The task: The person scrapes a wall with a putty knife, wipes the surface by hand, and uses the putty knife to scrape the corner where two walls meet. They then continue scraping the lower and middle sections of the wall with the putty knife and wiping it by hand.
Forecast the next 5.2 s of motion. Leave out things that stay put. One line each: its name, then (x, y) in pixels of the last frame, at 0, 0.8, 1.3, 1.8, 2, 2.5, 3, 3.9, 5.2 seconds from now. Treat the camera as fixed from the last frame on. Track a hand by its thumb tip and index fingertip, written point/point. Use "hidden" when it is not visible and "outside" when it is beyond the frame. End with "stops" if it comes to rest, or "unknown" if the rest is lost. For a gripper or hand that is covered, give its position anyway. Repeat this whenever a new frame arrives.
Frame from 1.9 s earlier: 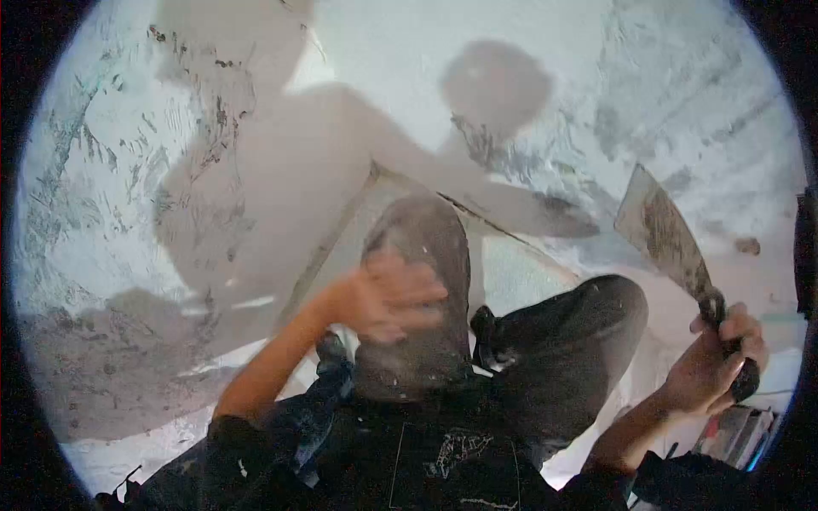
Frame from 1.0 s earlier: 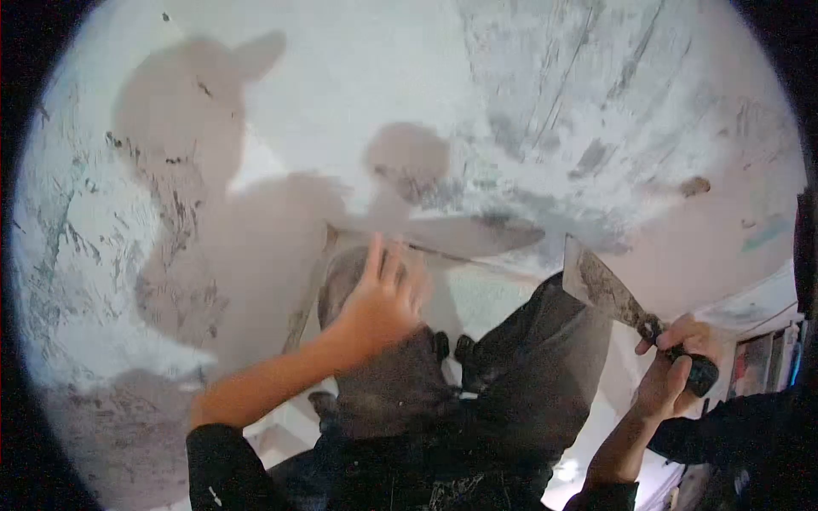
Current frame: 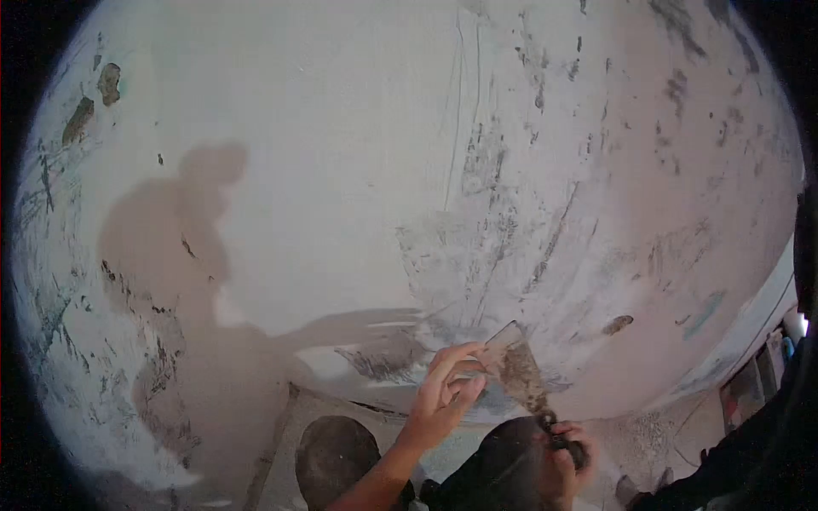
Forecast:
metal putty knife with black handle: (528, 383) (538, 221) (535, 217) (543, 203) (543, 205) (533, 196) (539, 196) (536, 184) (509, 270)
left hand: (479, 377)/(481, 345) (494, 239)/(513, 168) (495, 229)/(510, 160) (496, 221)/(512, 152) (495, 220)/(511, 151) (481, 217)/(502, 146) (496, 209)/(514, 147) (490, 192)/(517, 131) (441, 272)/(489, 208)
right hand: (563, 446)/(580, 419) (528, 298)/(552, 239) (514, 287)/(542, 234) (524, 280)/(553, 225) (522, 281)/(551, 221) (503, 280)/(538, 223) (508, 279)/(548, 225) (497, 273)/(529, 217) (498, 346)/(526, 281)

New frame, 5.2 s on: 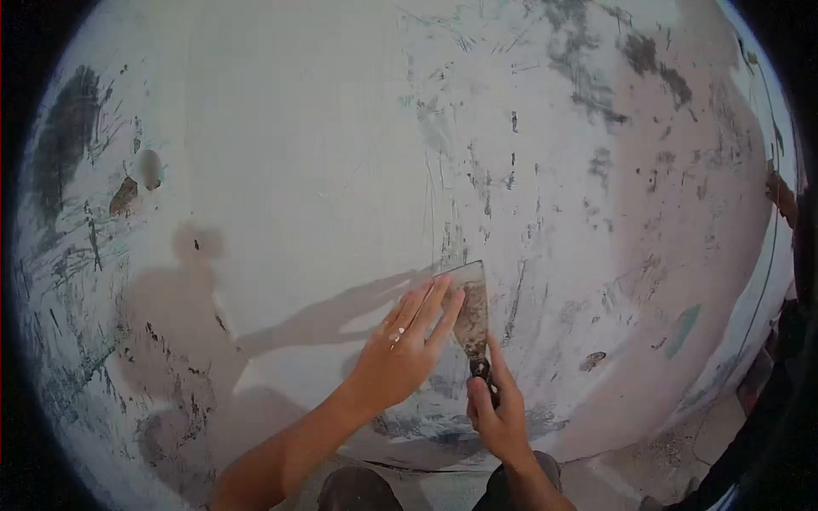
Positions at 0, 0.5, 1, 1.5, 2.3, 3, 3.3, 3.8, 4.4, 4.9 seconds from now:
metal putty knife with black handle: (474, 330) (485, 239) (490, 245) (494, 241) (485, 243) (481, 240) (480, 235) (484, 242) (494, 224) (485, 222)
left hand: (428, 336)/(454, 291) (453, 252)/(465, 209) (463, 250)/(469, 205) (460, 250)/(469, 200) (454, 254)/(469, 202) (452, 237)/(468, 188) (455, 228)/(466, 182) (457, 253)/(471, 206) (477, 243)/(507, 206) (466, 246)/(489, 209)
right hand: (472, 382)/(490, 336) (467, 301)/(489, 259) (480, 297)/(498, 255) (484, 294)/(494, 252) (470, 297)/(496, 250) (468, 287)/(491, 242) (466, 280)/(487, 238) (464, 290)/(485, 248) (478, 282)/(494, 239) (472, 279)/(481, 235)

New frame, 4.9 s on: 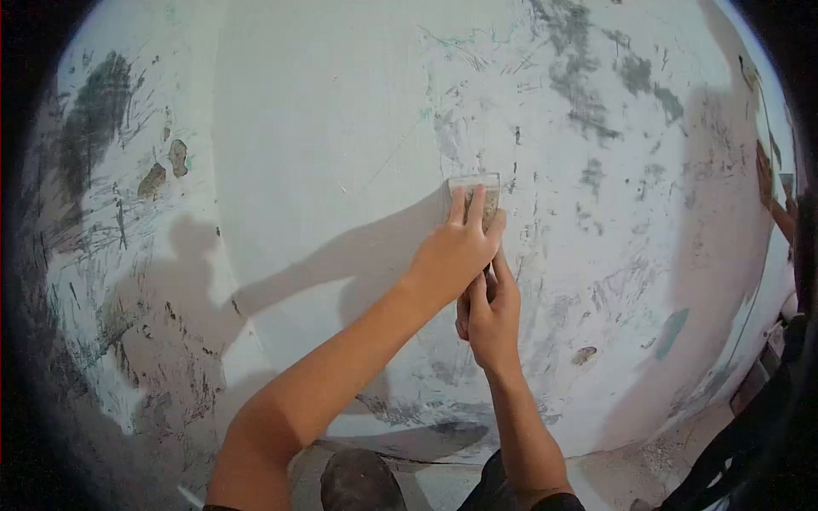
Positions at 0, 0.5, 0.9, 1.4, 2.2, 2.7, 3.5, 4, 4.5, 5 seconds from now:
metal putty knife with black handle: (488, 220) (497, 358) (456, 451) (470, 422) (498, 318) (493, 318) (488, 317) (475, 310) (476, 308) (467, 307)
left hand: (472, 240)/(493, 209) (438, 379)/(448, 348) (449, 426)/(452, 412) (434, 416)/(433, 408) (449, 368)/(462, 361) (466, 372)/(476, 371) (450, 367)/(459, 367) stops
right hand: (476, 266)/(485, 231) (498, 400)/(516, 367) (474, 453)/(476, 426) (525, 412)/(517, 406) (582, 339)/(553, 361) (576, 332)/(545, 352) (571, 341)/(539, 359) (559, 332)/(531, 352) (555, 334)/(527, 354) (547, 334)/(522, 354)

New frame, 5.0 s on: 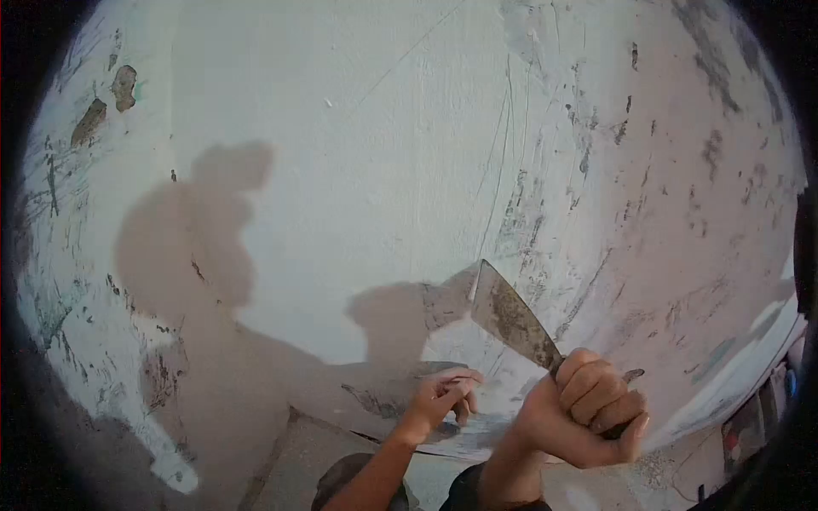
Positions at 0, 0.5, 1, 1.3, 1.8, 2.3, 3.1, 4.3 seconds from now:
metal putty knife with black handle: (528, 333) (539, 341) (542, 340) (545, 336) (544, 323) (546, 323) (580, 326) (559, 330)
left hand: (470, 382)/(479, 383) (471, 378)/(480, 380) (466, 377)/(475, 380) (462, 375)/(471, 378) (471, 394)/(476, 398) (472, 410)/(476, 406) (450, 426)/(452, 415) (444, 423)/(449, 410)
right hand: (659, 417)/(603, 429) (658, 420)/(604, 434) (662, 435)/(607, 444) (659, 440)/(605, 443) (678, 407)/(630, 419) (683, 395)/(628, 411) (707, 397)/(648, 419) (676, 413)/(624, 427)

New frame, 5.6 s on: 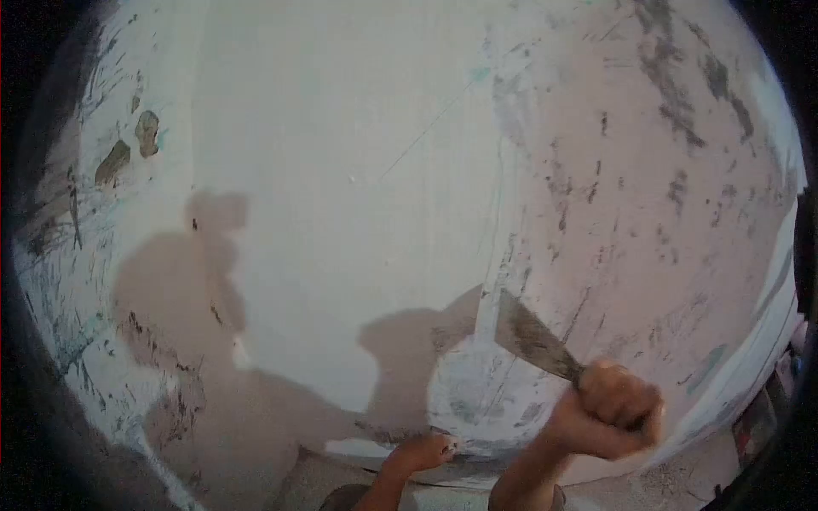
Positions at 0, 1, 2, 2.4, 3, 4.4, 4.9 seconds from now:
metal putty knife with black handle: (547, 350) (571, 349) (535, 346) (496, 500) (491, 495) (540, 483) (549, 419)
left hand: (453, 453)/(454, 445) (451, 455)/(454, 443) (452, 453)/(451, 446) (461, 450)/(470, 456) (474, 388)/(493, 361) (444, 366)/(462, 340) (506, 439)/(517, 391)
right hand: (663, 404)/(617, 422) (682, 393)/(636, 412) (654, 363)/(616, 392) (520, 477)/(523, 498) (521, 462)/(504, 482) (633, 456)/(596, 453) (569, 467)/(594, 425)

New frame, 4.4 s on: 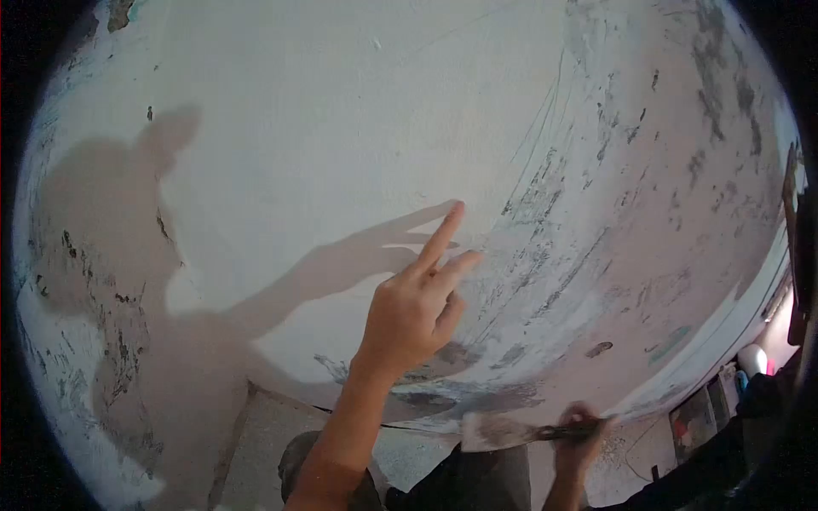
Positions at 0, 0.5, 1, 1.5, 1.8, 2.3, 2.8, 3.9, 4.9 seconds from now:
metal putty knife with black handle: (521, 433) (550, 363) (536, 301) (537, 277) (535, 279) (522, 282) (520, 284) (512, 277) (536, 274)
left hand: (452, 291)/(478, 261) (525, 382)/(535, 327) (488, 258)/(509, 279) (482, 237)/(510, 262) (474, 229)/(500, 253) (471, 226)/(492, 254) (476, 221)/(488, 253) (472, 215)/(481, 245) (521, 200)/(519, 246)
right hand: (615, 413)/(579, 405) (575, 416)/(592, 374) (551, 355)/(569, 315) (564, 342)/(574, 296) (555, 340)/(564, 294) (543, 349)/(557, 302) (530, 345)/(548, 300) (516, 344)/(539, 302) (521, 344)/(543, 294)

